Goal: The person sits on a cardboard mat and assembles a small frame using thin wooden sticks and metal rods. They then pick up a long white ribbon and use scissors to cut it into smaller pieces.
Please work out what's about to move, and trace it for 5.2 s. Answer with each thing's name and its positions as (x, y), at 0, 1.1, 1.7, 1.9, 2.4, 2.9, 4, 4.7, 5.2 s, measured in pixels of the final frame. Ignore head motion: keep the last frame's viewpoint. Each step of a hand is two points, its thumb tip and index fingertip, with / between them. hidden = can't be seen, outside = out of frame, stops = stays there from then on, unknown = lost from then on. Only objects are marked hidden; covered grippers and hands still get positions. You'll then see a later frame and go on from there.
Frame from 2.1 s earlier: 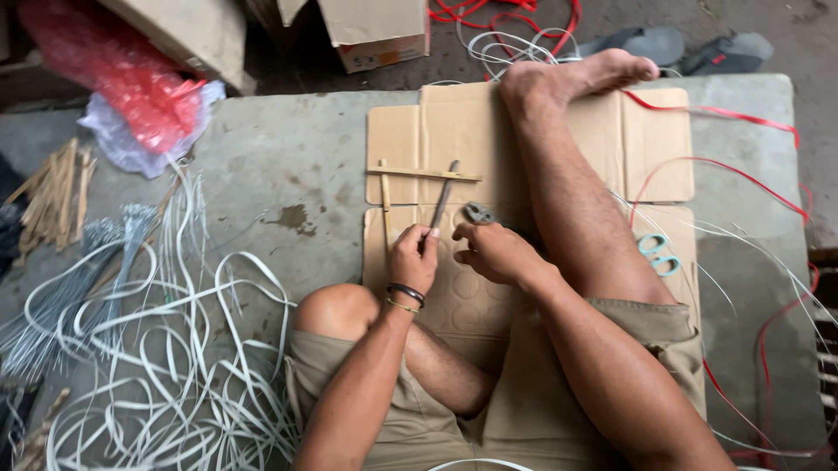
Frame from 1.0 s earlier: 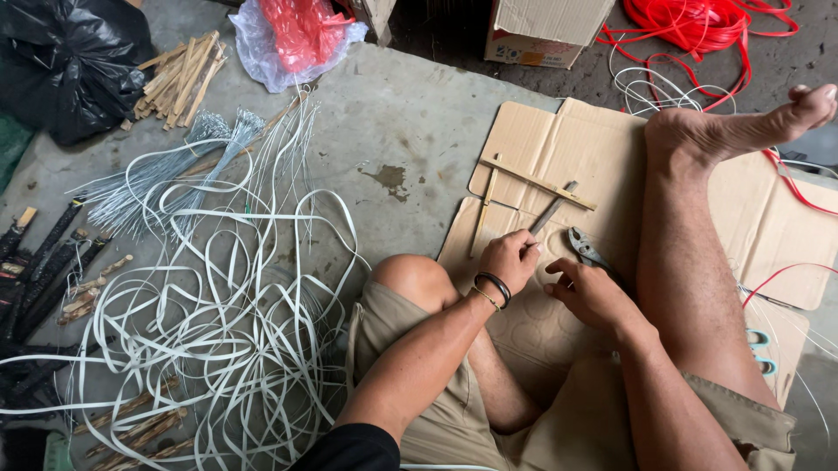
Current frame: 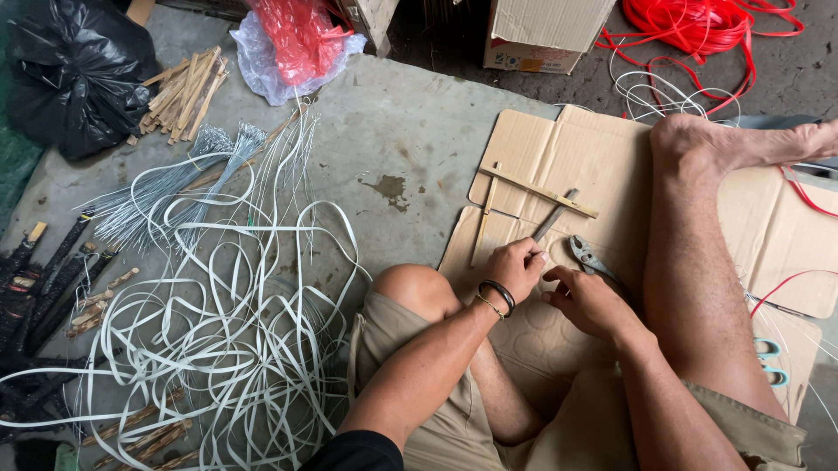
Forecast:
long bamboo stick: (538, 191) (538, 191) (538, 191) (538, 191) (523, 190) (531, 210) stops
dark flat rod: (546, 225) (545, 225) (543, 229) (532, 249) stops
long white plastic ribbon: outside outside outside outside outside outside (453, 297) (671, 235) outside
left hand: (546, 253)/(537, 256) (547, 253)/(539, 255) (531, 238)/(528, 217) (535, 228)/(538, 199) (544, 211)/(541, 195) (530, 258)/(526, 248) (393, 202)/(399, 188) unknown
right hand: (546, 296)/(549, 278) (546, 300)/(547, 282) (539, 298)/(541, 280) (539, 295)/(541, 278) (538, 293)/(541, 272) (541, 298)/(537, 279) (717, 469)/(696, 468) outside outside

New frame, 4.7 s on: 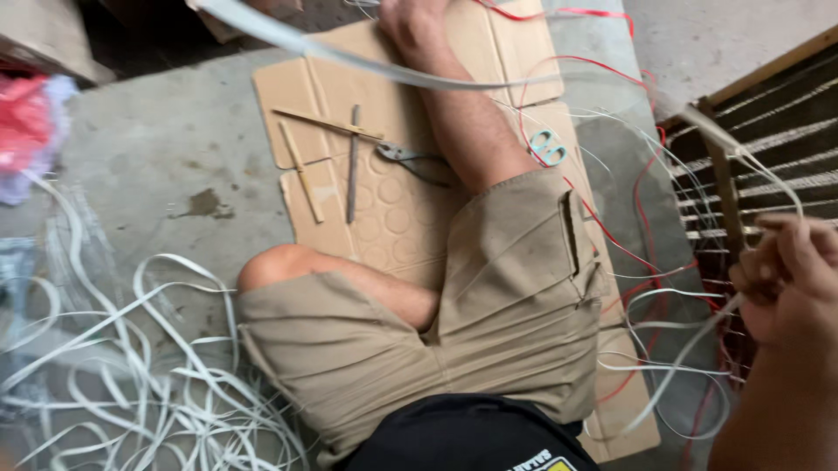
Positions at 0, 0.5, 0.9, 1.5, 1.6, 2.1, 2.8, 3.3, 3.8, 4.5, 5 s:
long bamboo stick: (327, 126) (327, 126) (327, 126) (327, 126) (327, 126) (367, 99) (374, 106) (386, 64) (469, 70) (517, 68) (517, 68)
thin pale bamboo stick: (301, 173) (301, 173) (301, 173) (301, 173) (285, 154) (289, 150) hidden hidden (350, 146) (489, 82) (489, 82)
dark flat rod: (352, 165) (352, 165) (352, 165) (352, 165) (352, 165) (352, 165) (383, 115) (424, 170) (457, 113) (463, 65) (463, 65)
long white plastic ribbon: (445, 82) (542, 307) (323, 353) (378, 214) (368, 191) (365, 173) (344, 191) (355, 161) (421, 163) (369, 154) (330, 146)
right hand: (801, 228)/(771, 229) (642, 427)/(619, 406) outside (537, 278)/(527, 257) (473, 223)/(473, 209) (382, 139)/(388, 127) (388, 158)/(396, 129) (399, 121)/(398, 114) (459, 98)/(460, 96) (417, 178)/(403, 158) (413, 165)/(410, 170)

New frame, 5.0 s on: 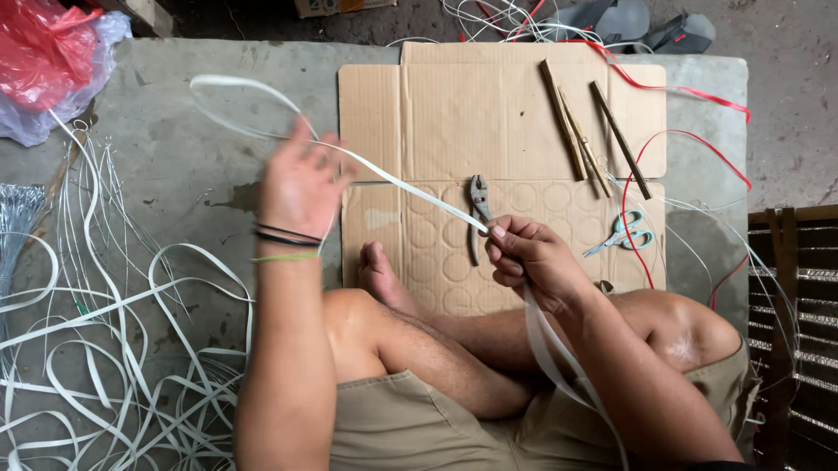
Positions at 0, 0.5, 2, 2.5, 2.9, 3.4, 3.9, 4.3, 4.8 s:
long white plastic ribbon: (406, 187) (459, 167) (231, 107) (430, 139) (416, 135) (428, 139) (423, 137) (443, 145) (444, 138)
teal-handled scissors: (622, 234) (622, 234) (509, 229) (532, 215) (535, 221) (491, 254) stops
left hand: (295, 128)/(308, 121) (459, 169)/(435, 125) (269, 118)/(202, 76) (426, 156)/(413, 106) (432, 141)/(409, 98) (445, 151)/(420, 97) (435, 151)/(418, 94) (461, 158)/(436, 108) (456, 142)/(444, 113)
right hand: (494, 227)/(489, 233) (484, 215)/(481, 215) (523, 242)/(525, 220) (528, 235)/(533, 215) (528, 243)/(528, 218) (509, 273)/(506, 269) (499, 270)/(496, 264) (495, 267)/(489, 253) (491, 262)/(485, 243)

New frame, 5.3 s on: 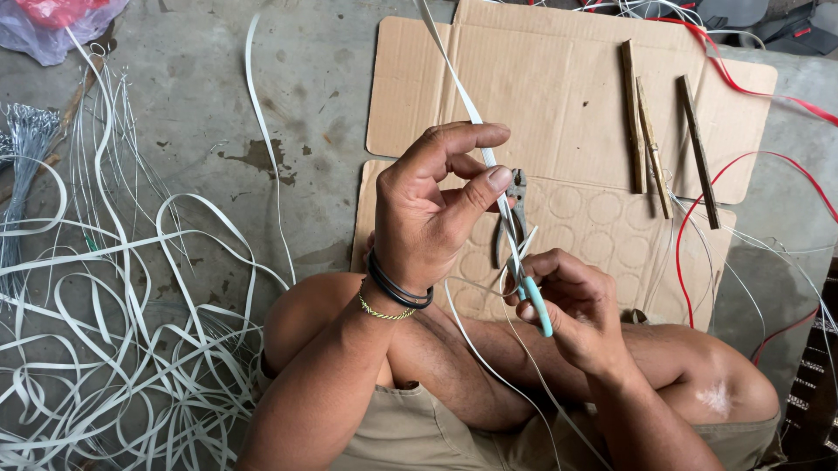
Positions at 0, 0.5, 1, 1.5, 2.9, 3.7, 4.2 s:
left hand: (505, 175)/(498, 131) (504, 175)/(489, 117) (510, 179)/(508, 148) (503, 170)/(500, 135) (488, 163)/(488, 126) (507, 185)/(508, 154) (487, 163)/(487, 128)

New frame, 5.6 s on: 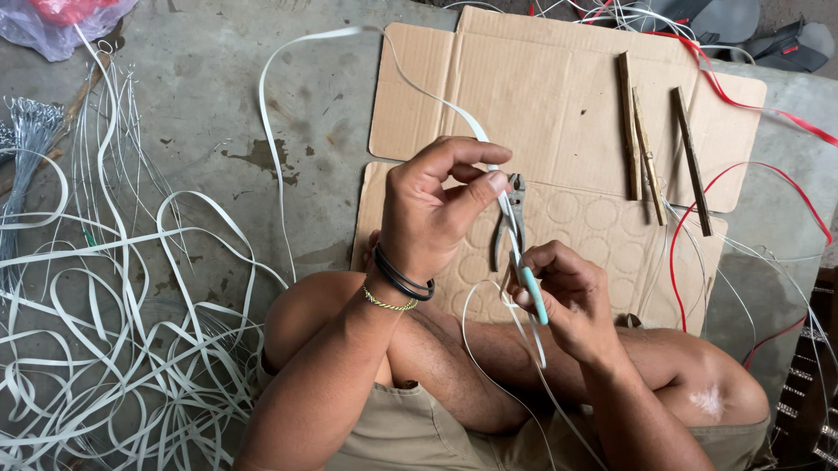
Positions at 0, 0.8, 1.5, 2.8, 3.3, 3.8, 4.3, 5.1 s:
left hand: (501, 179)/(501, 156) (496, 177)/(494, 138) (510, 185)/(511, 149) (504, 179)/(512, 152) (494, 169)/(501, 138) (501, 178)/(506, 161) (502, 177)/(507, 151) (509, 184)/(513, 154)

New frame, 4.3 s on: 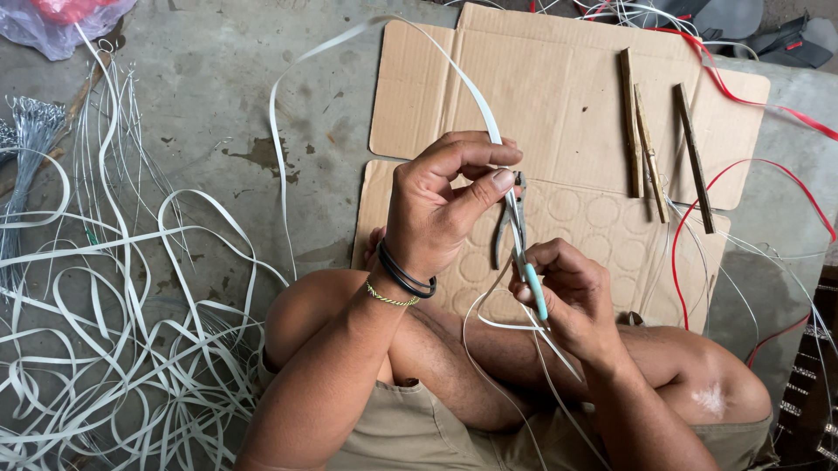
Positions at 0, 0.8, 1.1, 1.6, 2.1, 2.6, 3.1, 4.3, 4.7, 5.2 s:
long white plastic ribbon: (503, 170) (509, 170) (504, 166) (483, 150) (506, 170) (501, 168) (501, 171) (501, 165) (505, 166) (491, 151)
left hand: (507, 175)/(512, 147) (514, 181)/(519, 151) (508, 177)/(513, 146) (488, 150)/(491, 127) (511, 180)/(517, 161) (508, 171)/(510, 148) (505, 174)/(508, 160) (506, 176)/(506, 150) (510, 178)/(511, 150) (494, 164)/(492, 128)

